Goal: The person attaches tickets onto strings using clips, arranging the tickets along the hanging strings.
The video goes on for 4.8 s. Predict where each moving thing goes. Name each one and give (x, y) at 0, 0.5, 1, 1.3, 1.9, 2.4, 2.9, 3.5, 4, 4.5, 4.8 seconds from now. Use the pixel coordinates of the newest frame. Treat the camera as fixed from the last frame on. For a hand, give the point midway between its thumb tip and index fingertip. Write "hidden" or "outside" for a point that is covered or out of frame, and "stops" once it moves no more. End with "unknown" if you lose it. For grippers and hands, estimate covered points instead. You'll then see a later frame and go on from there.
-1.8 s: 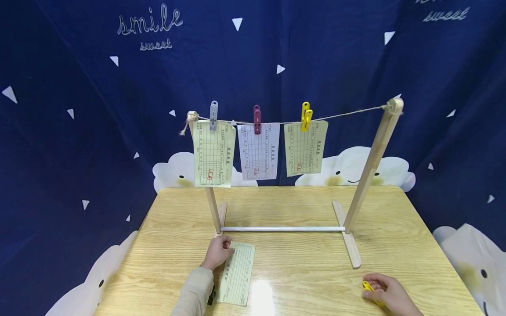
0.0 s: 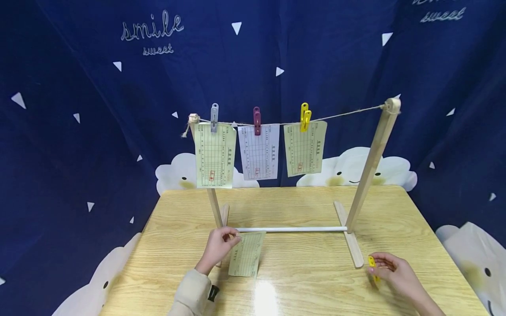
pale green paper ticket: (247, 255) (256, 248) (266, 243) (269, 239) (274, 228) (276, 216) (278, 204) (292, 195) (306, 187) (318, 178) (326, 172)
yellow plastic clip: (373, 268) (369, 254) (365, 237) (366, 227) (371, 208) (371, 192) (374, 180) (377, 160) (380, 144) (382, 127) (384, 113)
left hand: (243, 238) (253, 232) (259, 229) (263, 225) (266, 213) (267, 202) (269, 190) (281, 178) (295, 170) (305, 161) (313, 153)
right hand: (371, 260) (367, 246) (364, 231) (365, 223) (371, 204) (370, 189) (372, 177) (376, 158) (378, 140) (381, 123) (385, 111)

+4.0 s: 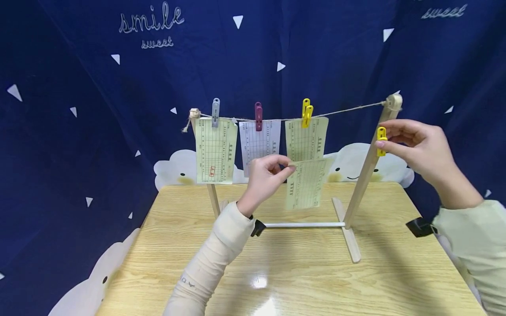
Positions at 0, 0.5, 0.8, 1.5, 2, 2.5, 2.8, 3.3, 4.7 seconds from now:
pale green paper ticket: (307, 183) (319, 175) (327, 169) (344, 151) (352, 141) (354, 142) (353, 140) stops
yellow plastic clip: (381, 141) (384, 124) (385, 111) (379, 90) (375, 84) (368, 87) (365, 90) (363, 97) (356, 104)
left hand: (296, 167) (307, 157) (314, 150) (329, 132) (337, 122) stops
right hand: (379, 137) (383, 120) (387, 108) (382, 85) (381, 78) (375, 79) (372, 82) (369, 86) (363, 96)

